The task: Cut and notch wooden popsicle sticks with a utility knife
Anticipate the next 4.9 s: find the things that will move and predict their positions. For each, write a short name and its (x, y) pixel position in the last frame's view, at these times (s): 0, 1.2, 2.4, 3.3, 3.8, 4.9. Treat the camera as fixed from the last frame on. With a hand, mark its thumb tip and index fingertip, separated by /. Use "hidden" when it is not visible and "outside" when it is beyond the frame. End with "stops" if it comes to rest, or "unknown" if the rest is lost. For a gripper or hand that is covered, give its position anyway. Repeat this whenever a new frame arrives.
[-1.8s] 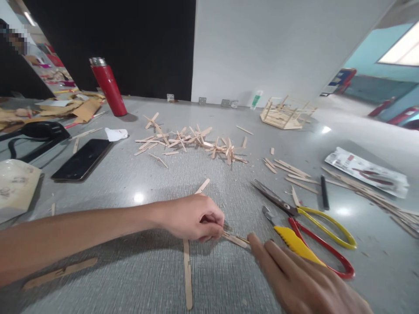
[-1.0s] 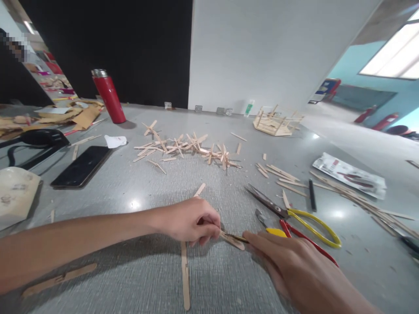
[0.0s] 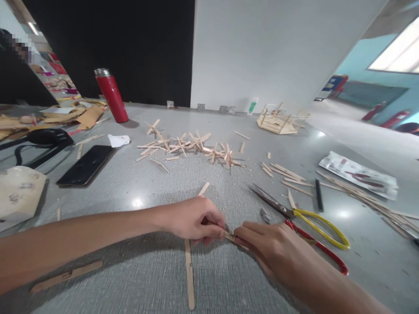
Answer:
notched wooden popsicle stick: (228, 236) (227, 235) (230, 242) (231, 245) stops
slim utility knife: (233, 234) (274, 231) (258, 233) (256, 232) (253, 229) (230, 235)
left hand: (225, 237)/(216, 244) (223, 234)/(218, 245) (227, 242)/(216, 246) (224, 243)/(223, 250) stops
right hand: (245, 242)/(246, 255) (248, 242)/(237, 237) (237, 236)/(248, 254) (234, 239)/(252, 256) (237, 240)/(246, 255) (235, 244)/(245, 255)

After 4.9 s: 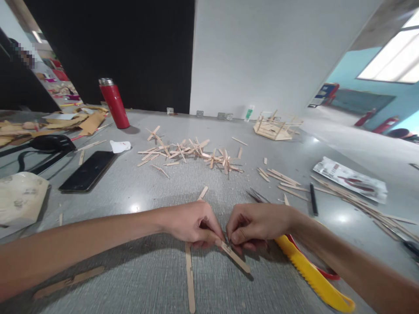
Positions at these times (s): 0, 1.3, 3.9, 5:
notched wooden popsicle stick: (229, 251) (255, 231) (233, 207) (225, 211)
slim utility knife: (228, 239) (319, 254) hidden (245, 228)
left hand: (224, 249)/(224, 254) (255, 243)/(244, 264) (236, 212)/(233, 231) (223, 215)/(214, 230)
right hand: (233, 247)/(243, 258) (266, 230)/(271, 224) unknown

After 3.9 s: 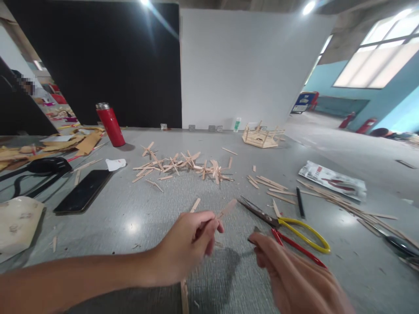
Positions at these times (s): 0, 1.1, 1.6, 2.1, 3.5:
notched wooden popsicle stick: (219, 215) (216, 220) (215, 224) (215, 223) (210, 217)
slim utility knife: hidden (235, 236) (235, 245) (233, 237) hidden
left hand: (220, 220)/(221, 239) (213, 224)/(207, 241) (212, 227)/(203, 241) (209, 228)/(198, 238) (208, 218)/(202, 229)

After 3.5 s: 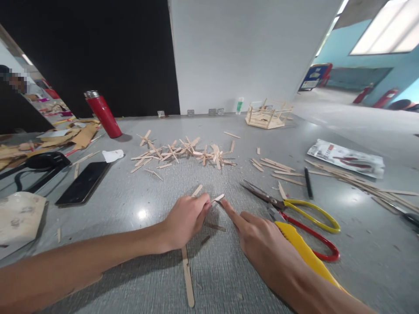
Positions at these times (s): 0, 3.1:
notched wooden popsicle stick: (212, 202) (222, 209)
left hand: (210, 203)/(204, 215) (216, 217)/(210, 231)
right hand: (249, 231)/(222, 201) (249, 233)/(230, 214)

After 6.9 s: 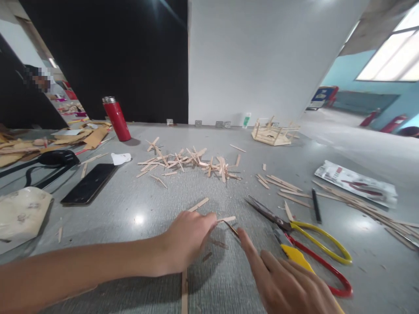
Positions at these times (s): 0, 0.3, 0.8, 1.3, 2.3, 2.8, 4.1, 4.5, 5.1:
slim utility knife: (238, 238) (239, 236) (239, 238) (229, 226) (232, 232) (236, 234) (245, 238) (244, 238) hidden
right hand: (274, 276)/(234, 232) (256, 255)/(230, 230) (241, 240)/(226, 231) (259, 259)/(230, 223) (250, 249)/(227, 232) (235, 229)/(235, 238) (245, 236)/(232, 236) (243, 234)/(233, 242) unknown

